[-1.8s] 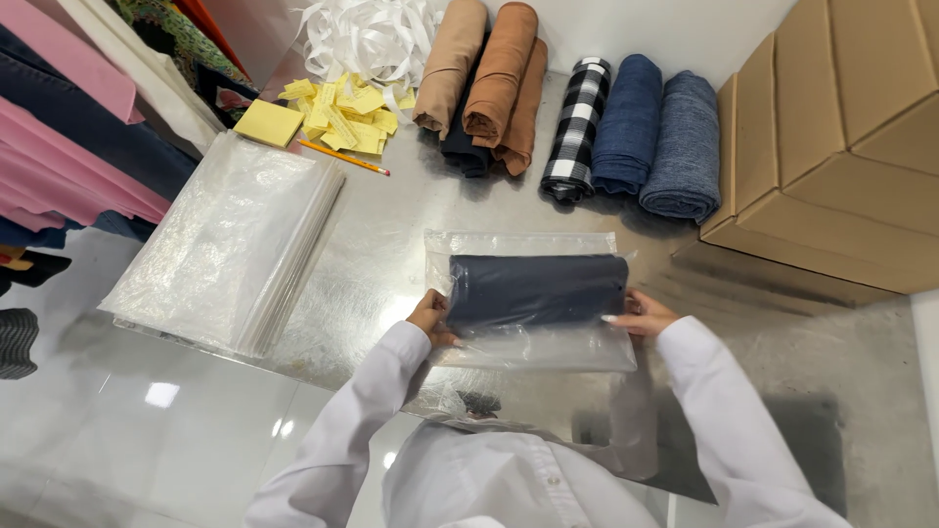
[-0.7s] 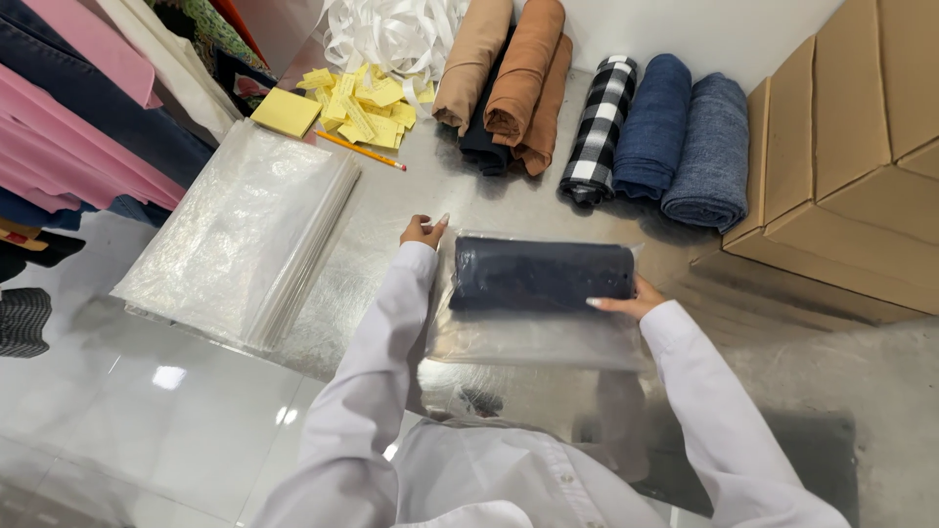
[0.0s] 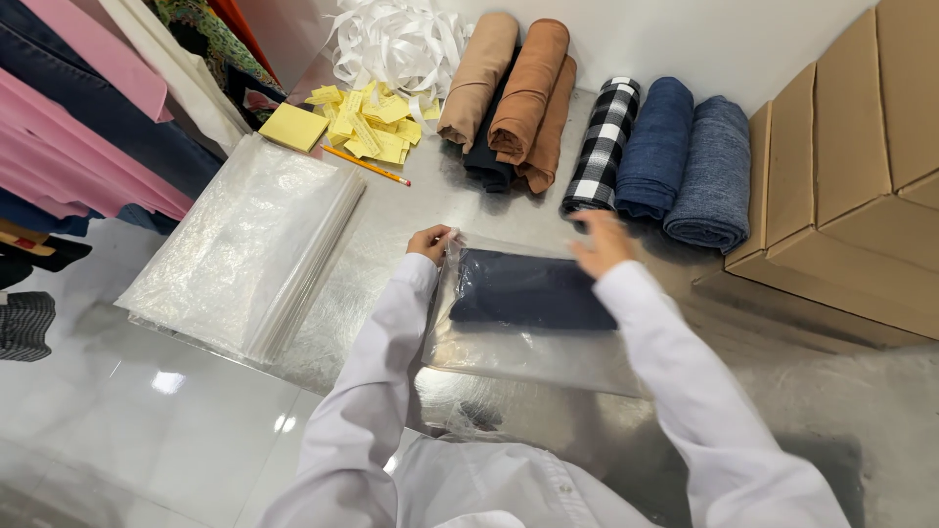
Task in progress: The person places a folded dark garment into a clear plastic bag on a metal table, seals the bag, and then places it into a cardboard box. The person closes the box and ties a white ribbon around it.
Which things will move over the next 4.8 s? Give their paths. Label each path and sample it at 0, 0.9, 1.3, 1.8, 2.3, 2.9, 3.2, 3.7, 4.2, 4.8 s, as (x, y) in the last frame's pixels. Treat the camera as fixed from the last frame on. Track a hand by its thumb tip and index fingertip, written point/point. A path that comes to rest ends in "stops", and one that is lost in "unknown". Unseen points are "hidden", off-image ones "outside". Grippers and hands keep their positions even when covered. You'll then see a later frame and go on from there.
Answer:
dark garment in clear plastic bag: (538, 304) (542, 297) (533, 297) (541, 286) (547, 271) (542, 266) (541, 269) (542, 261) (547, 248) (547, 254)
left hand: (453, 234)/(458, 232) (461, 224)/(463, 229) (435, 216)/(438, 220) (439, 217)/(426, 213) (497, 244)/(472, 227) (479, 263)/(457, 265) (474, 272)/(461, 277) (466, 276)/(436, 259) (513, 267)/(539, 257) (496, 287)/(515, 280)
right hand: (571, 245)/(570, 218) (465, 229)/(470, 226) (573, 243)/(569, 238) (653, 261)/(654, 249) (603, 274)/(618, 269) (596, 289)/(614, 295) (593, 299)/(613, 307) (610, 306)/(644, 293) (539, 300)/(530, 262) (553, 316)/(534, 289)

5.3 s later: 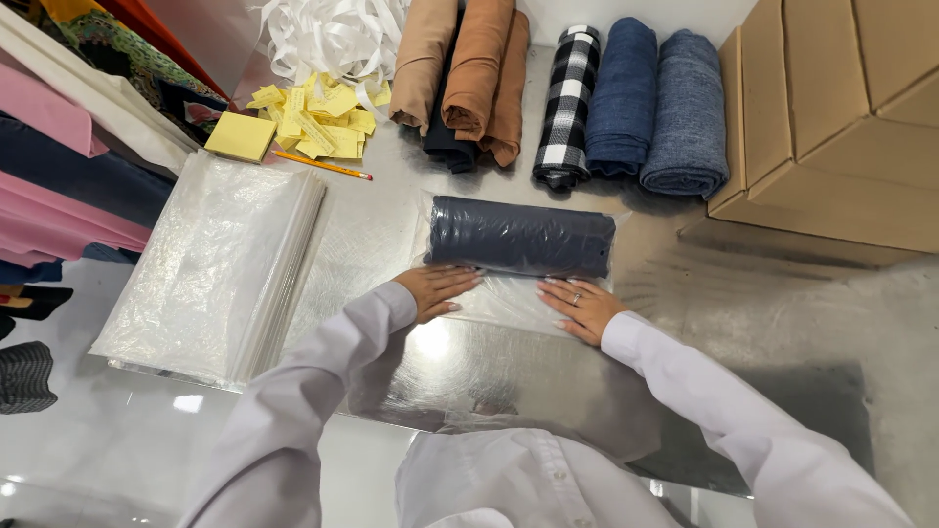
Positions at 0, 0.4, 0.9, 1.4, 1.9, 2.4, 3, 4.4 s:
dark garment in clear plastic bag: (519, 254) (521, 261) (524, 258) (523, 262) (518, 259) (519, 249) (528, 265) (399, 224)
left hand: (457, 306)/(479, 283) (417, 286)/(419, 274) (420, 277)/(404, 283) (433, 296)/(419, 289) (417, 280)/(409, 283) (447, 268)/(418, 251) (474, 304)/(452, 284) (433, 276)/(416, 225)
right hand: (558, 325)/(539, 296) (576, 333)/(560, 303) (577, 331)/(560, 301) (580, 326)/(561, 300) (578, 325)/(562, 301) (615, 275)/(626, 255) (582, 220)/(595, 229) (533, 296)/(546, 295)

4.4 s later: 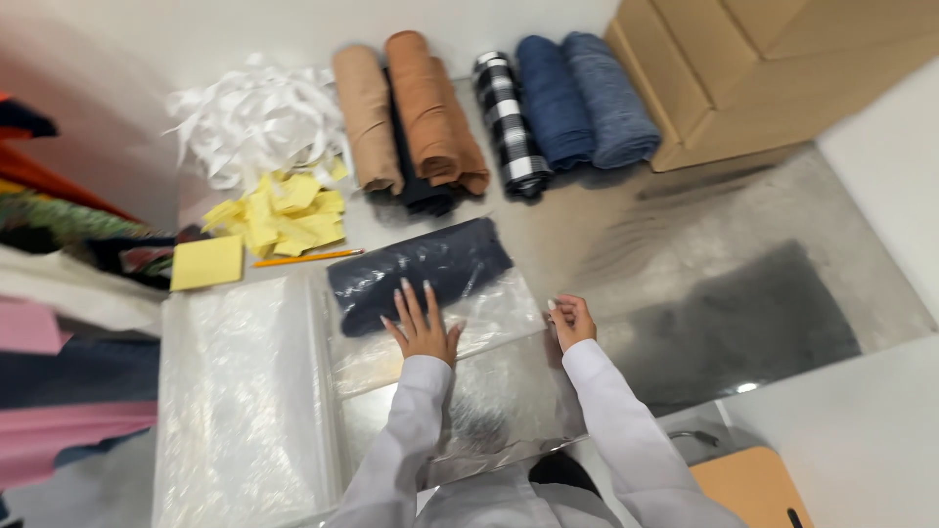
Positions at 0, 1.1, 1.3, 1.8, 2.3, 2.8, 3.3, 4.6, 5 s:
brown cardboard mailer box: hidden hidden hidden hidden hidden hidden outside (663, 267) (740, 299)
left hand: (462, 326)/(432, 287) outside outside outside outside outside outside (557, 307)/(558, 307) (628, 298)/(626, 304)
right hand: (550, 305)/(559, 299) outside outside outside unknown

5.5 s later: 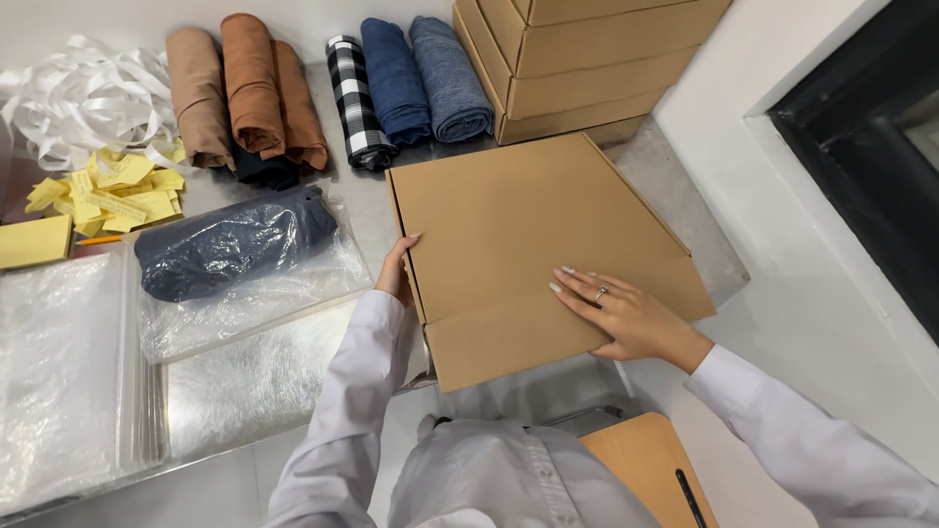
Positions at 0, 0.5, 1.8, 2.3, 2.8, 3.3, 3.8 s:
brown cardboard mailer box: (540, 246) (542, 251) (514, 222) stops
left hand: (421, 227)/(431, 248) (403, 244)/(392, 245) (409, 137)/(411, 136) (324, 353)/(329, 347) (225, 380)/(232, 374) (153, 299)/(140, 310) (149, 237)/(149, 272)
right hand: (592, 351)/(556, 296) (615, 278)/(588, 280) (673, 165)/(671, 138) (516, 285)/(498, 270) (355, 318)/(340, 303) (259, 233)/(300, 199) (220, 184)/(296, 204)

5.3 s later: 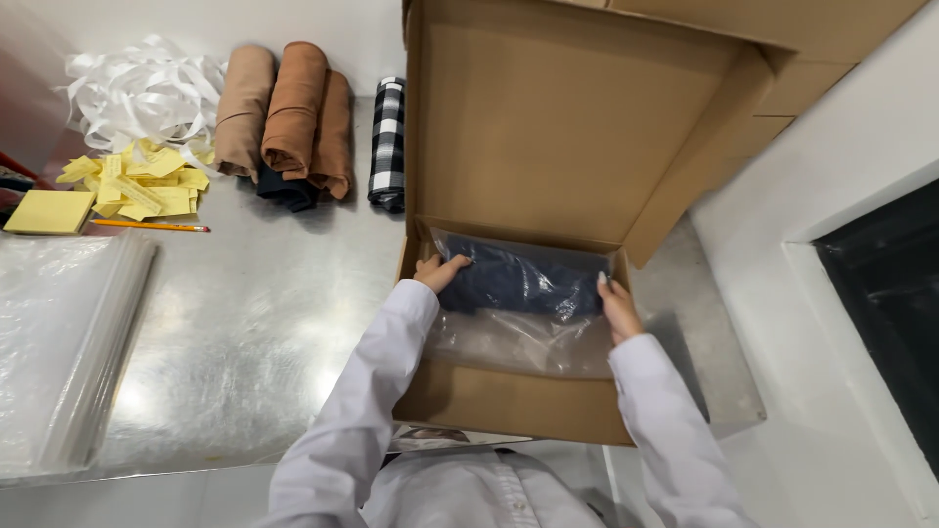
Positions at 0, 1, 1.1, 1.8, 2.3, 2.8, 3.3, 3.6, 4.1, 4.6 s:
brown cardboard mailer box: (521, 293) (521, 293) (521, 293) (525, 288) (538, 306) (549, 361) (516, 354) (511, 391) (512, 378) (513, 379)
left hand: (474, 259)/(443, 257) (423, 235)/(420, 244) (424, 235)/(421, 245) (419, 226)/(413, 235) (438, 248)/(418, 221) (371, 382)/(382, 308) (374, 434)/(387, 424) (377, 471)/(402, 449) (413, 453)/(413, 424) (397, 447)/(365, 426)
right hand: (600, 269)/(598, 274) (623, 302)/(626, 291) (623, 302)/(625, 291) (637, 290)/(651, 276) (692, 285)/(729, 244) (802, 437)/(778, 378) (649, 463)/(653, 456) (652, 506)/(631, 478) (578, 498)/(611, 462) (574, 509)/(609, 459)

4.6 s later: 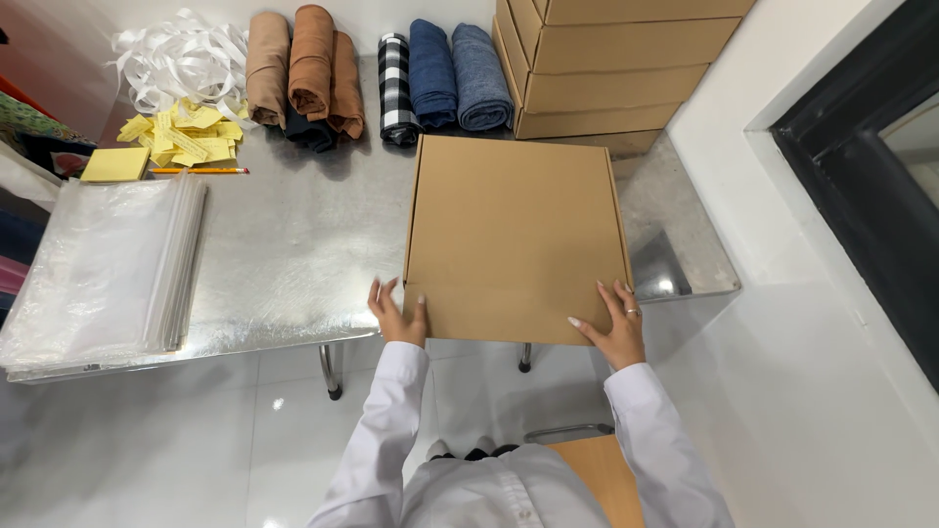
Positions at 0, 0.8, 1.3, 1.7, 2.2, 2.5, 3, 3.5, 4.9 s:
left hand: (424, 298)/(397, 279) (417, 286)/(393, 282) (418, 280)/(394, 269) (444, 316)/(448, 259) (441, 303)/(442, 262) (451, 291)/(418, 253) (427, 263)/(401, 257) stops
right hand: (572, 325)/(597, 284) (570, 323)/(593, 282) (568, 326)/(593, 281) (571, 324)/(595, 276) (582, 308)/(615, 276) (607, 300)/(651, 273) (613, 282)/(623, 292) (615, 279)/(622, 293) (591, 266)/(620, 249)

